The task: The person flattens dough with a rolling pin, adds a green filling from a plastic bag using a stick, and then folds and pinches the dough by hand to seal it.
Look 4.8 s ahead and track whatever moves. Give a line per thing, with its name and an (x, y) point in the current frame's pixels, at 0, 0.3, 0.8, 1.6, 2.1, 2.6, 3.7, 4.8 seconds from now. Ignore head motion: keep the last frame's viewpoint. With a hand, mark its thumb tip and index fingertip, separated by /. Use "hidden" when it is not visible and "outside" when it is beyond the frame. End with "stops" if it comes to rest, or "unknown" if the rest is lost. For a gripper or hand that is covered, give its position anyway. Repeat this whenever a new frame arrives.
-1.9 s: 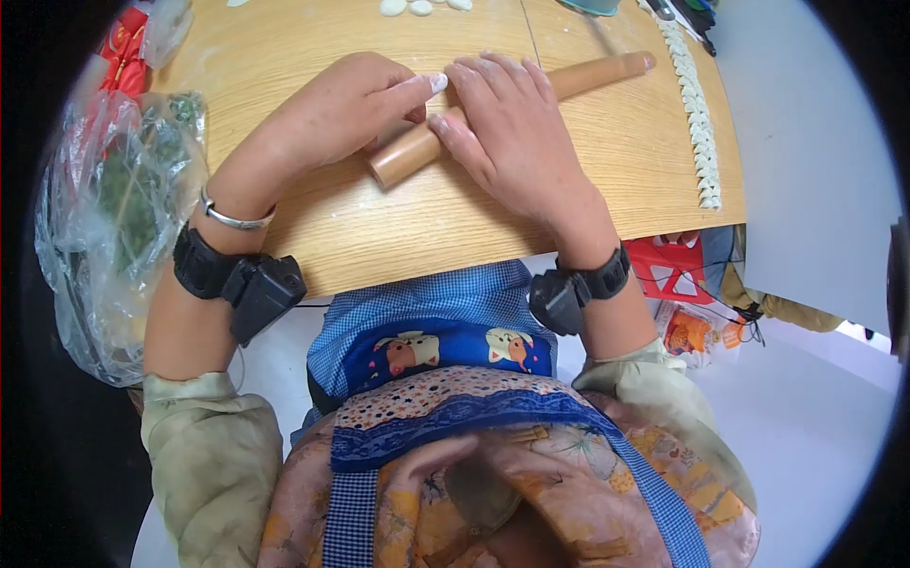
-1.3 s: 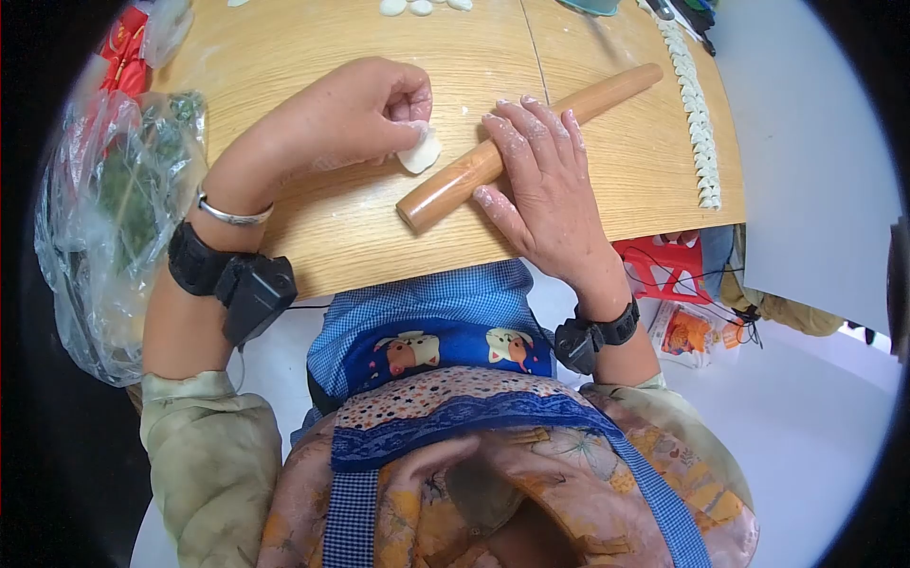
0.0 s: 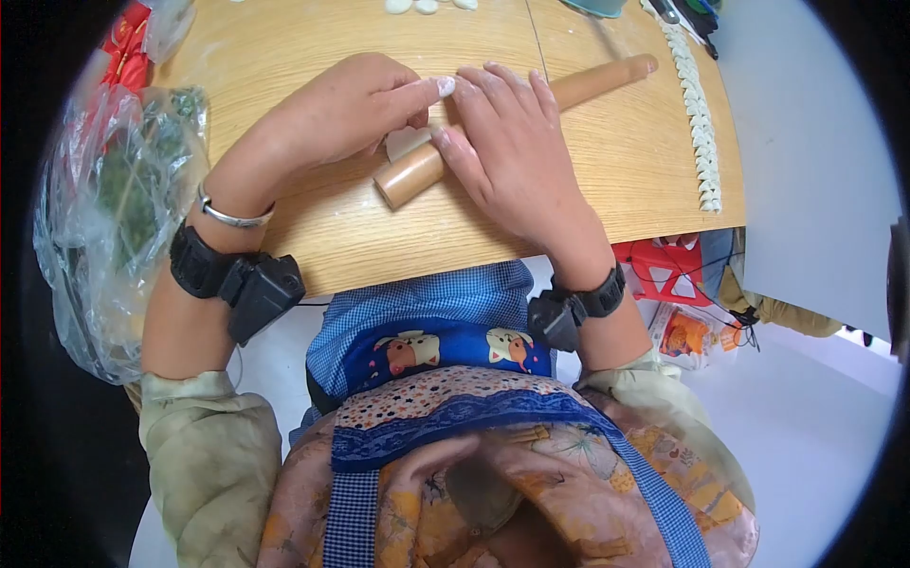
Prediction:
wooden rolling pin: (519, 115) (518, 114) (532, 137) (540, 146) (510, 100) (537, 142) stops
flat white dough wrapper: (408, 143) (408, 145) (420, 145) (429, 134) (411, 125) (415, 136) (405, 149) (405, 147)
left hand: (442, 92)/(406, 128) (437, 99)/(402, 130) (426, 129)/(417, 130) (424, 124)/(412, 121) (442, 83)/(418, 119) (406, 132)/(408, 124) (425, 123)/(408, 131) (407, 139)/(403, 131)
right hand: (439, 137)/(457, 87) (443, 138)/(453, 88) (463, 180)/(477, 122) (481, 204)/(496, 139) (433, 122)/(449, 69) (474, 190)/(490, 130) (470, 184)/(490, 131) (476, 192)/(490, 129)

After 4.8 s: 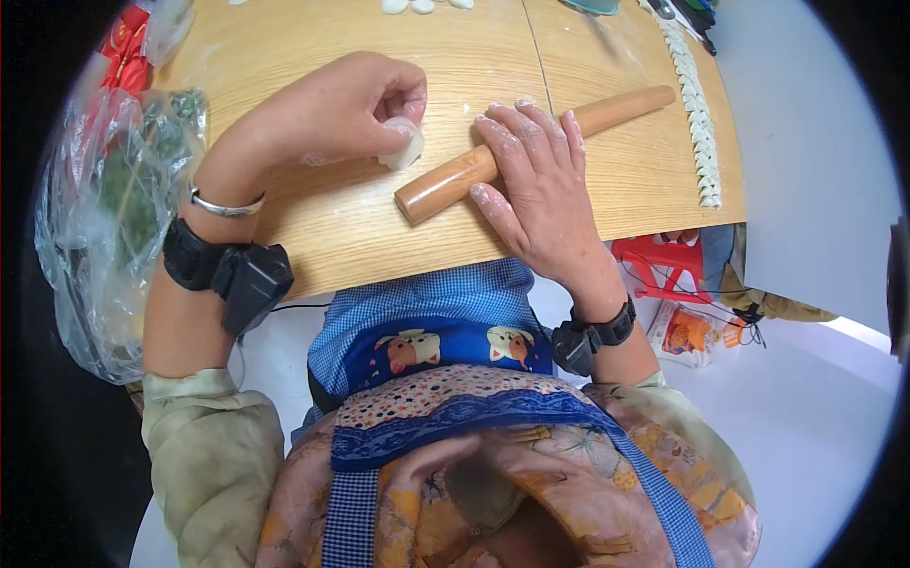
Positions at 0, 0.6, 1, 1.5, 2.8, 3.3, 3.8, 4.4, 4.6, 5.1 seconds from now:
wooden rolling pin: (537, 142) (542, 149) (521, 123) (528, 147) (531, 147) (516, 114) (539, 154) (531, 139) (521, 114) (542, 153)
flat white dough wrapper: (402, 145) (412, 165) (406, 153) (410, 164) (423, 157) (407, 137) (417, 157) (411, 154) (401, 134) (413, 153)
left hand: (404, 138)/(401, 130) (417, 149)/(409, 146) (435, 105)/(401, 139) (426, 140)/(405, 140) (431, 143)/(416, 139) (434, 87)/(404, 129) (421, 139)/(404, 132) (436, 129)/(408, 142) (440, 95)/(399, 134) (421, 134)/(406, 133)
right hand: (473, 189)/(487, 127) (481, 203)/(489, 142) (435, 145)/(450, 88) (465, 197)/(481, 124) (467, 199)/(479, 130) (432, 128)/(451, 74) (482, 211)/(494, 142) (461, 184)/(480, 123) (432, 122)/(454, 71) (480, 209)/(501, 141)

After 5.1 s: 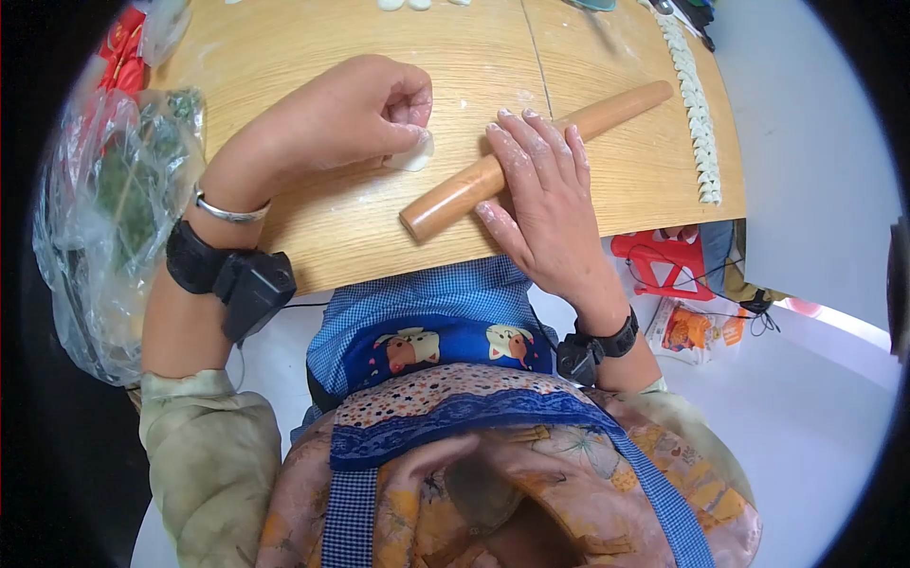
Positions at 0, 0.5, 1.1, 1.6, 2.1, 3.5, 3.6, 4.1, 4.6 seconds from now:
wooden rolling pin: (540, 148) (533, 138) (520, 116) (535, 146) (520, 122) (512, 102) (514, 105) (538, 145) (538, 144)
flat white dough wrapper: (409, 149) (407, 149) (402, 142) (406, 151) (403, 151) hidden hidden (406, 177) (408, 160)
left hand: (418, 130)/(403, 128) (406, 138)/(404, 130) (436, 91)/(397, 131) (415, 134)/(396, 133) (441, 100)/(410, 132) (436, 90)/(393, 133) (438, 92)/(393, 136) (405, 160)/(398, 146) (421, 138)/(404, 140)
right hand: (478, 204)/(498, 136) (467, 188)/(482, 128) (430, 126)/(452, 73) (472, 206)/(487, 132) (439, 160)/(459, 89) (414, 118)/(441, 59) (417, 119)/(442, 60) (473, 205)/(490, 131) (475, 205)/(490, 135)

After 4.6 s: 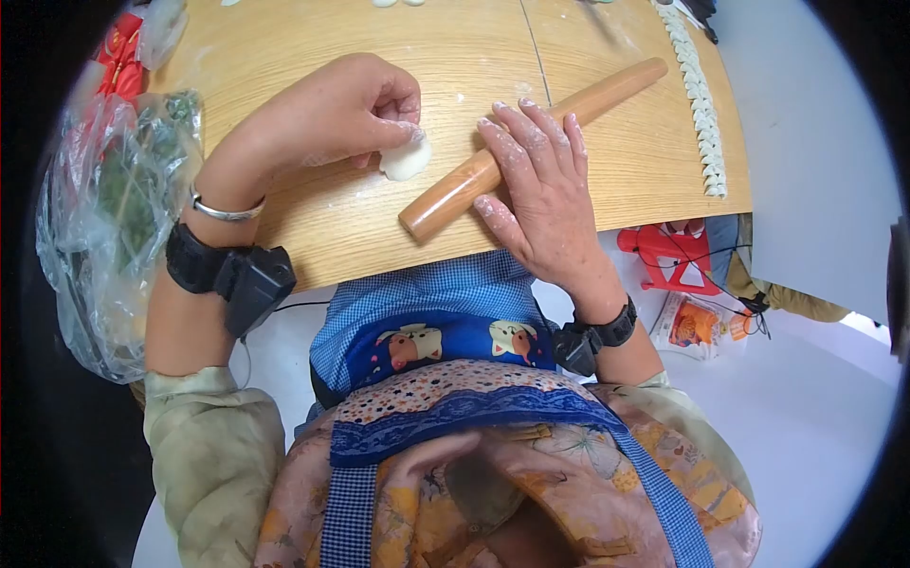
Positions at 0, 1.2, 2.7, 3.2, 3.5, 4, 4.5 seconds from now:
wooden rolling pin: (536, 136) (539, 135) (521, 120) (509, 104) (528, 129) stops
flat white dough wrapper: (405, 155) (406, 156) (406, 159) (399, 147) (423, 177) (418, 168) (405, 158)
left hand: (417, 132)/(401, 136) (408, 142)/(392, 127) (439, 96)/(410, 121) (431, 88)/(393, 124) (443, 129)/(397, 127) (437, 171)/(437, 147) (419, 158)/(429, 137)
right hand: (474, 199)/(487, 129) (477, 209)/(488, 129) (451, 174)/(462, 100) (433, 138)/(450, 68) (467, 196)/(490, 114) (464, 193)/(484, 113) (464, 193)/(481, 117)

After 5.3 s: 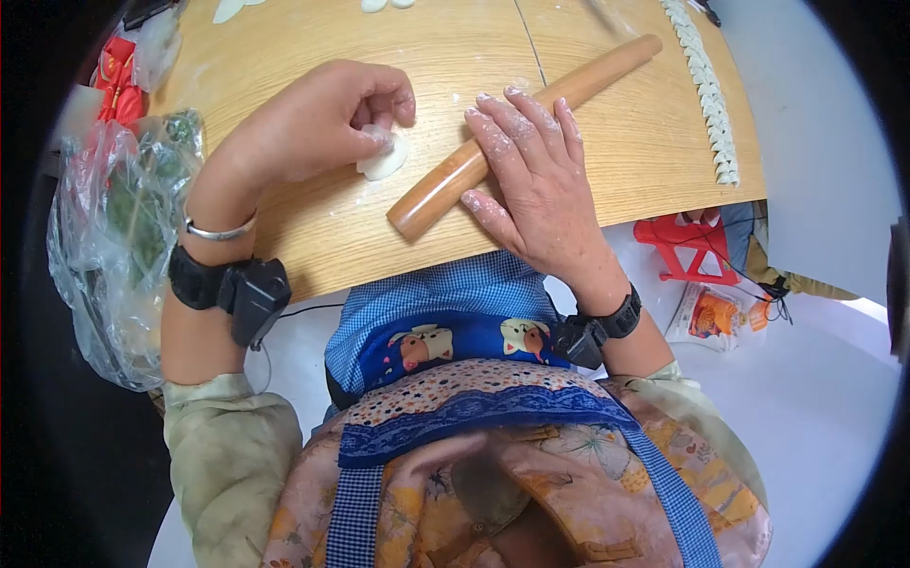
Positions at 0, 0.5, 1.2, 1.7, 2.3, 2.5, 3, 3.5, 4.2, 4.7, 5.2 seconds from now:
wooden rolling pin: (526, 124) (523, 124) (521, 118) (528, 105) (502, 95) (520, 117) (503, 97) (529, 136) (522, 128) (491, 86) (527, 134)
flat white dough wrapper: (382, 153) (375, 159) (398, 156) (397, 148) (394, 128) (397, 146) (391, 136) (408, 151) (386, 157) (373, 129) (385, 153)
left hand: (381, 142)/(401, 122) (372, 143)/(377, 133) (388, 148)/(387, 137) (401, 136)/(395, 134) (405, 107)/(390, 125) (394, 131)/(385, 127) (405, 88)/(385, 119) (405, 134)/(397, 128) (393, 137)/(377, 144) (385, 96)/(358, 120) (385, 154)/(378, 145)
right hand: (463, 194)/(475, 119) (463, 195)/(473, 118) (455, 190)/(464, 117) (444, 185)/(458, 111) (412, 125)/(429, 67) (454, 186)/(461, 109) (409, 140)/(431, 69) (470, 211)/(478, 133) (454, 195)/(465, 119) (388, 105)/(404, 55) (462, 208)/(467, 130)

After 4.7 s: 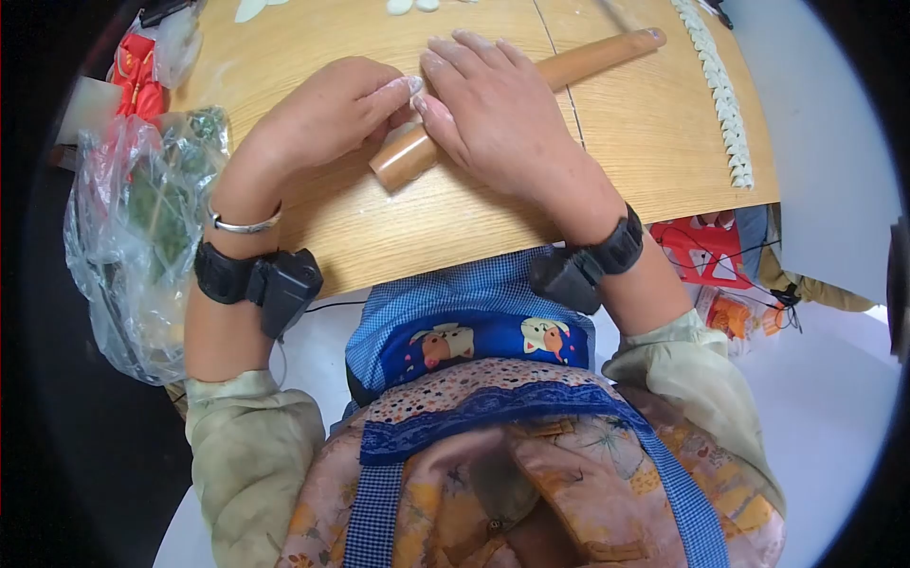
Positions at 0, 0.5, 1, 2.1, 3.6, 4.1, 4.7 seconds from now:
wooden rolling pin: (518, 89) (553, 137) (546, 128) (549, 136) (542, 134) (539, 130) (517, 100)
flat white dough wrapper: (402, 129) (415, 153) (407, 154) (411, 151) (397, 160) (408, 168) (396, 153)
left hand: (415, 97)/(388, 119) (415, 153)/(408, 144) (429, 122)/(402, 139) (414, 139)/(410, 126) (397, 143)/(387, 136) (426, 116)/(408, 145) (417, 115)/(392, 136)
right hand: (419, 106)/(433, 58) (490, 207)/(496, 132) (479, 196)/(484, 118) (488, 207)/(492, 123) (488, 220)/(486, 139) (481, 215)/(481, 131) (441, 146)/(443, 80)

